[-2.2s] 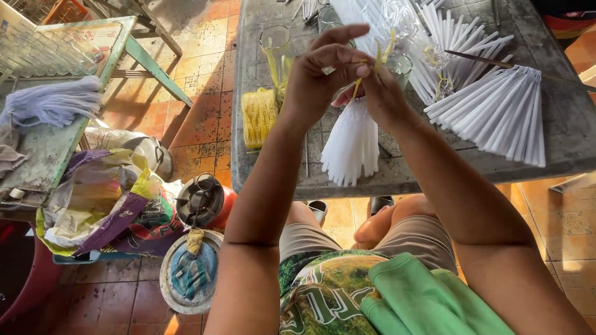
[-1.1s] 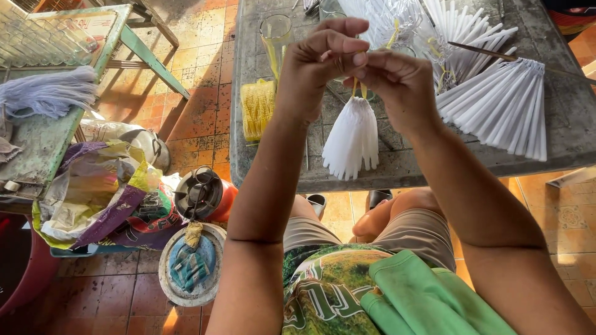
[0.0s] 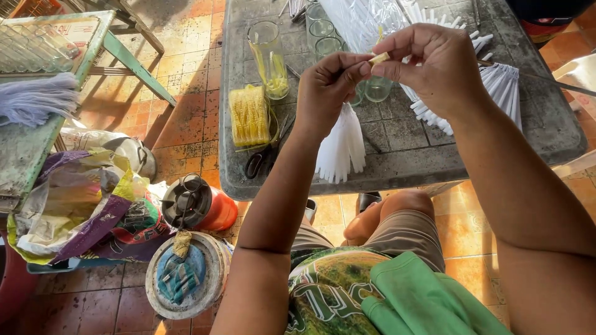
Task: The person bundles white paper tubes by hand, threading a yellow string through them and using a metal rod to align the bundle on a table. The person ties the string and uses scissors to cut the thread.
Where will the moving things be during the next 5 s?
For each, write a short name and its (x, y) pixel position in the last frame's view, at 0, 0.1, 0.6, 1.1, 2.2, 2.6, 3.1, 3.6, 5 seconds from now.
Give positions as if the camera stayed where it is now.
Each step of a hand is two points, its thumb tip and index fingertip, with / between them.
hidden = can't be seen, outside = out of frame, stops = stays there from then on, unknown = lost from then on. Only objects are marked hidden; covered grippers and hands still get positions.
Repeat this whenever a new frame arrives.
white tube bundle tied with yellow string: (342, 144) (342, 145) (340, 146) (336, 146) (340, 154) (344, 162) (341, 155) (340, 157) (331, 155)
left hand: (367, 68)/(372, 62) (366, 68)/(369, 64) (364, 69)/(364, 71) (364, 74)/(366, 72) (353, 96)/(350, 94) (352, 102)/(354, 97) (345, 102)/(351, 100) (348, 107)/(349, 101) (329, 98)/(327, 78)
right hand: (371, 66)/(378, 51) (368, 70)/(378, 53) (368, 71)/(375, 60) (368, 64)/(376, 64) (363, 103)/(365, 101) (364, 96)/(365, 100) (360, 94)/(359, 92) (357, 98)/(359, 100) (335, 102)/(338, 98)

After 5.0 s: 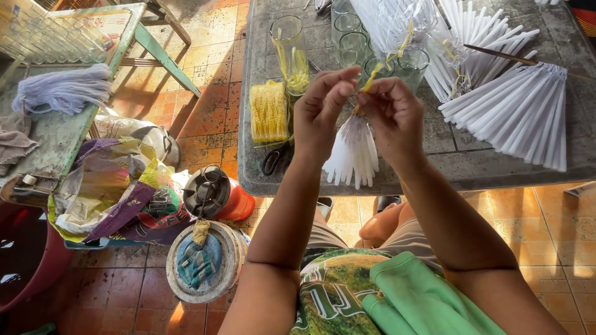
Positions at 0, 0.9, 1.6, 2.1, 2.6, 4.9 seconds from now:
white tube bundle tied with yellow string: (352, 153) (354, 156) (396, 147) (427, 53) outside hidden
left hand: (354, 93)/(352, 73) (350, 95)/(351, 97) (372, 112)/(374, 101) (338, 160)/(338, 159) (333, 161)/(335, 157) unknown
right hand: (359, 97)/(363, 94) (349, 127)/(349, 127) (459, 86)/(461, 81) unknown

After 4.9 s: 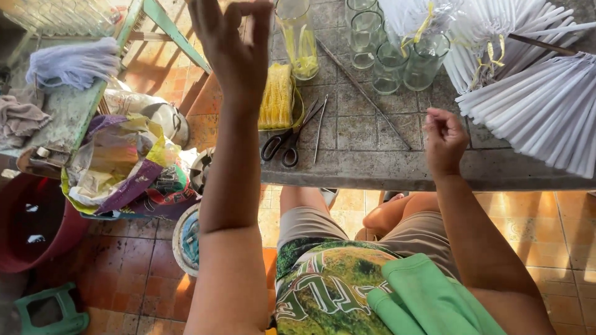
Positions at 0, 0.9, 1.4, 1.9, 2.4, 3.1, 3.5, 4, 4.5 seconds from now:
yellow string piece: hidden (350, 176) (285, 215) (323, 173) (327, 168) (350, 134) (352, 172) (352, 172) (350, 182)
long metal needle: (319, 128) (319, 128) (319, 128) (319, 128) (353, 117) (354, 149) stops
right hand: (428, 117)/(426, 114) (355, 172)/(356, 170) (336, 188)/(340, 189) (322, 151)/(329, 147) (381, 129)/(377, 117) (370, 171)/(365, 157) (365, 172)/(363, 156) (364, 173)/(363, 157) (368, 169)/(368, 154)

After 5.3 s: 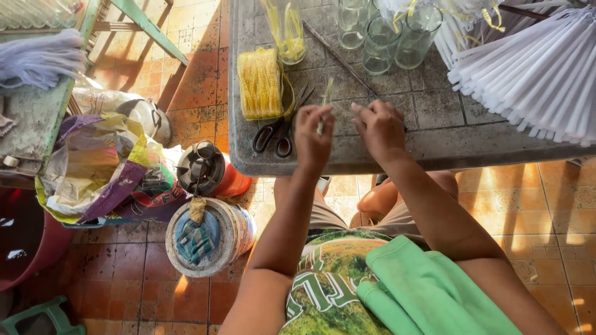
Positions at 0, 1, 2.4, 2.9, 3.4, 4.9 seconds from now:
bundle of white paper tubes: (533, 74) (533, 74) (569, 70) (554, 72) (529, 76) hidden
long flat dark rod: (529, 13) (529, 13) outside outside outside hidden
thin dark metal rod: (349, 71) outside hidden hidden hidden hidden
left hand: (330, 116)/(329, 108) (339, 132)/(341, 129) (345, 123)/(345, 119) (374, 73)/(367, 72) outside (370, 59)/(373, 57)
right hand: (360, 120)/(357, 108) (478, 30)/(485, 7) outside unknown

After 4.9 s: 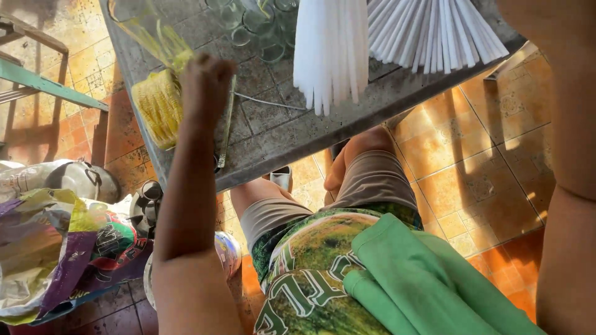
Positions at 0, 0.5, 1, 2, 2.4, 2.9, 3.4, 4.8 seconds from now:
bundle of white paper tubes: hidden hidden (313, 59) (312, 57) (318, 58) (313, 62) (291, 84) (251, 76)
yellow string piece: (224, 135) (224, 135) (207, 163) (233, 135) (235, 143) (235, 132) (239, 128) (236, 109)
long metal needle: (268, 102) (268, 102) (231, 88) (236, 105) (245, 59) (248, 41) (248, 50) (240, 1)
long flat dark rod: hidden hidden (340, 3) outside outside (353, 1) (350, 12) (464, 21)
left hand: (231, 66)/(234, 62) (249, 100)/(247, 101) (212, 101)/(207, 100) (254, 119)/(257, 108) (219, 73)/(217, 76) (214, 59)/(214, 63) (218, 60)/(220, 52) (202, 61)/(206, 57)

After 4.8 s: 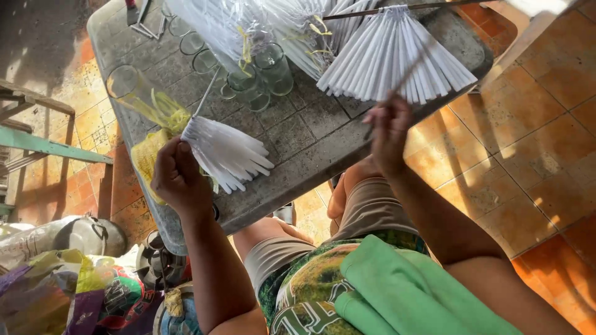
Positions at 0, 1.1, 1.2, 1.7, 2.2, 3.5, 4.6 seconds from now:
bundle of white paper tubes: (223, 151) (211, 143) (212, 131) (209, 145) (210, 142) (249, 162) (256, 161)
yellow string piece: (212, 181) (188, 184) (181, 183) (190, 187) (194, 183) (205, 160) (302, 132)
long metal needle: (205, 95) (206, 84) (189, 83) (202, 83) (208, 83) (281, 131) (210, 151)
left hand: (179, 145)/(183, 140) (160, 127)/(165, 124) (149, 119)/(154, 116) (154, 131)/(159, 131) (161, 129)/(167, 129) (361, 159)/(369, 158) (239, 183)/(248, 175)
right hand: (382, 109)/(388, 96) (268, 127)/(261, 110) (259, 136)/(252, 119) (335, 135)/(338, 122) (328, 153)/(334, 141) (220, 120)/(212, 107) (235, 111)/(227, 110)

